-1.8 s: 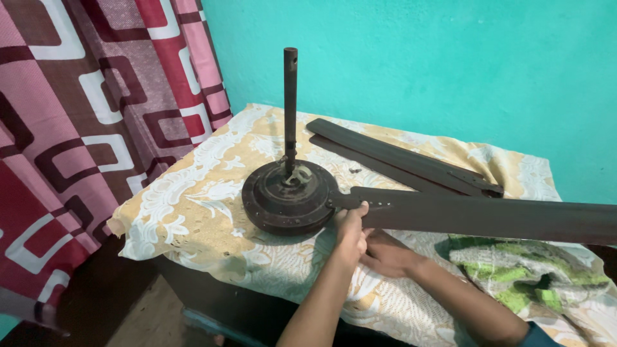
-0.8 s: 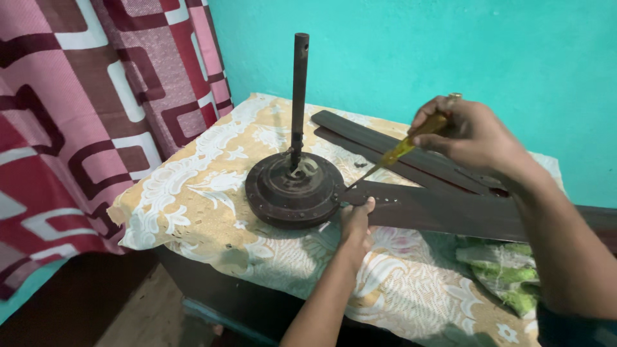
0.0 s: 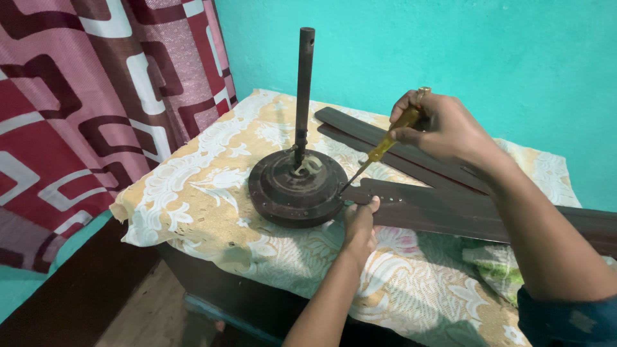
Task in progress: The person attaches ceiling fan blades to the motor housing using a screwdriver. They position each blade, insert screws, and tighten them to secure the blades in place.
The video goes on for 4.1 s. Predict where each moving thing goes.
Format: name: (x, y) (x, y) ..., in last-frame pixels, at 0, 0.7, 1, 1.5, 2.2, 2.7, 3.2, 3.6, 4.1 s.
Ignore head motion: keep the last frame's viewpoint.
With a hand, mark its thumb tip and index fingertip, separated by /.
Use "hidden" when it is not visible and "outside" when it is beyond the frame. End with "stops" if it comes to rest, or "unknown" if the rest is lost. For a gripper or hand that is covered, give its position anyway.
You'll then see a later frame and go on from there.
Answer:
yellow-handled screwdriver: (384, 147) (370, 139) (366, 136) (350, 131) (349, 129) (345, 131) (354, 128) (340, 131) (349, 129)
dark brown fan blade: (472, 214) (468, 212) (454, 211) (505, 219) (437, 207) (501, 214) stops
right hand: (395, 135)/(397, 125) (375, 125)/(363, 103) (364, 111)/(357, 93) (349, 107)/(348, 86) (339, 97)/(341, 82) (341, 99)/(333, 69) (347, 95)/(344, 66) (334, 109)/(328, 82) (341, 104)/(341, 79)

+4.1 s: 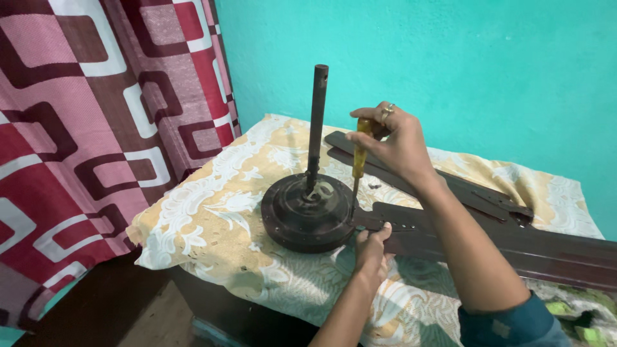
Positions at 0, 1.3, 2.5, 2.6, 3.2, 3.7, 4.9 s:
yellow-handled screwdriver: (360, 162) (358, 168) (350, 168) (351, 166) (372, 160) (357, 162) (434, 117)
dark brown fan blade: (516, 247) (450, 240) (509, 249) (509, 249) (513, 251) (454, 242) (481, 244)
left hand: (388, 224)/(387, 222) (389, 226)/(387, 223) (389, 225)/(387, 223) (389, 225)/(388, 224) (388, 229)/(385, 227) (388, 228)/(383, 224) (386, 241)/(383, 251)
right hand: (352, 138)/(351, 115) (358, 151)/(347, 121) (346, 149)/(339, 121) (346, 145)/(343, 118) (369, 135)/(388, 113) (361, 136)/(350, 115) (417, 125)/(416, 115)

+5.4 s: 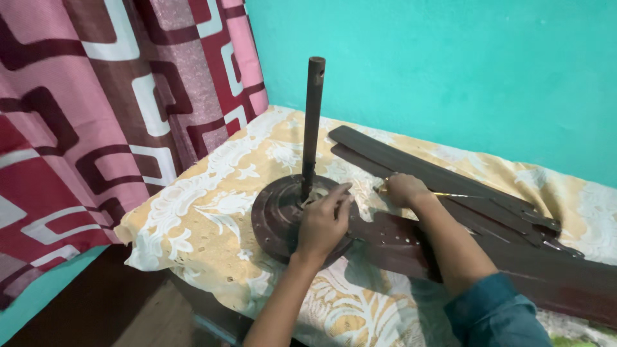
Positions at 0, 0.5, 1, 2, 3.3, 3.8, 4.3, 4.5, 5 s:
yellow-handled screwdriver: (431, 194) (431, 197) (388, 202) (381, 213) (377, 214) (377, 214) (374, 200) (371, 204) (370, 206)
left hand: (349, 199)/(349, 184) (342, 197)/(343, 183) (332, 193)/(320, 180) (322, 175)/(312, 190) stops
right hand: (387, 192)/(391, 192) (384, 187)/(381, 188) (387, 205)/(382, 197) (386, 222)/(383, 210) (378, 218)/(369, 207) (378, 220)/(370, 211) (363, 211)/(356, 200) (363, 218)/(360, 213) (362, 221)/(372, 218)

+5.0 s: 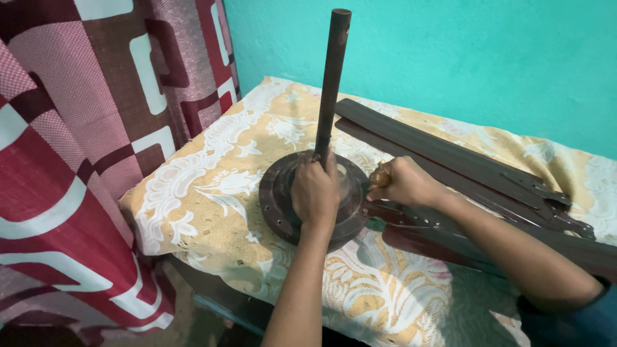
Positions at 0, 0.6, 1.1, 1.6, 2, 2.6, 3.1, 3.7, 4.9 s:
yellow-handled screwdriver: (381, 180) (380, 177) (375, 177) (436, 126) (417, 127) (406, 130) (401, 128) (385, 131) (393, 124)
left hand: (331, 148)/(322, 163) (331, 148)/(323, 164) (331, 148)/(321, 164) (376, 154)/(353, 119) (390, 157)/(398, 146) (376, 149)/(388, 139) (377, 149)/(384, 140) (396, 139)/(387, 134) (403, 134)/(387, 130)
right hand: (372, 197)/(383, 193) (369, 195)/(364, 188) (364, 191)/(385, 188) (438, 109)/(439, 75) (407, 99)/(426, 87) (395, 100)/(414, 93) (396, 102)/(402, 78) (391, 95)/(383, 55) (397, 96)/(394, 66)

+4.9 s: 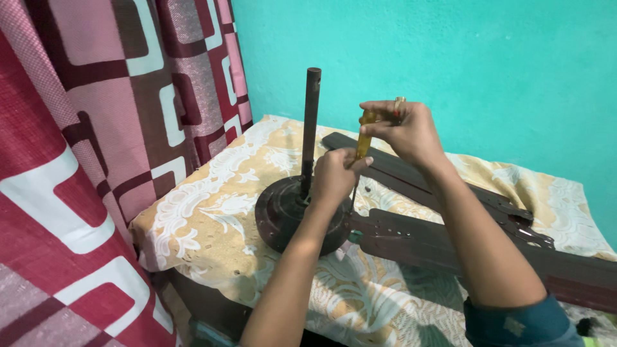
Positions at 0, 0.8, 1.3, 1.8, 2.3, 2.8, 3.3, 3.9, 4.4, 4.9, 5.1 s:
right hand: (363, 131)/(360, 109) (359, 127)/(366, 110) (367, 125)/(363, 99) (366, 130)/(368, 108) (358, 134)/(373, 97) (354, 136)/(349, 106) (352, 144)/(364, 123) (350, 145)/(358, 116) (361, 136)/(355, 114) (355, 131)/(350, 115) (355, 130)/(355, 115)

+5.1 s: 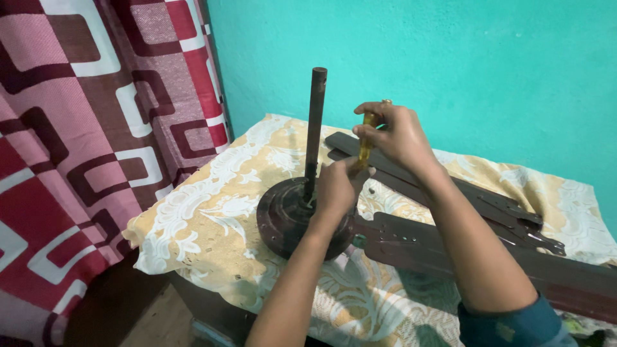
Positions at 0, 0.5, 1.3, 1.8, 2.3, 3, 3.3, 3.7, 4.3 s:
yellow-handled screwdriver: (363, 154) (365, 152) (363, 153) (357, 157) (351, 156) (356, 158) (357, 156) (363, 156) (408, 205)
left hand: (374, 170)/(365, 164) (374, 168)/(367, 159) (374, 168)/(368, 161) (331, 168)/(315, 162) (328, 168)/(323, 173) (327, 168)/(323, 164) (329, 169)/(324, 163) (329, 169)/(323, 165) (326, 170)/(317, 168)
right hand: (356, 130)/(357, 114) (360, 123)/(361, 110) (357, 127)/(359, 113) (365, 130)/(350, 109) (346, 126)/(344, 109) (364, 128)/(355, 112) (359, 129)/(357, 113) (370, 124)/(370, 111) (385, 194)/(372, 191)

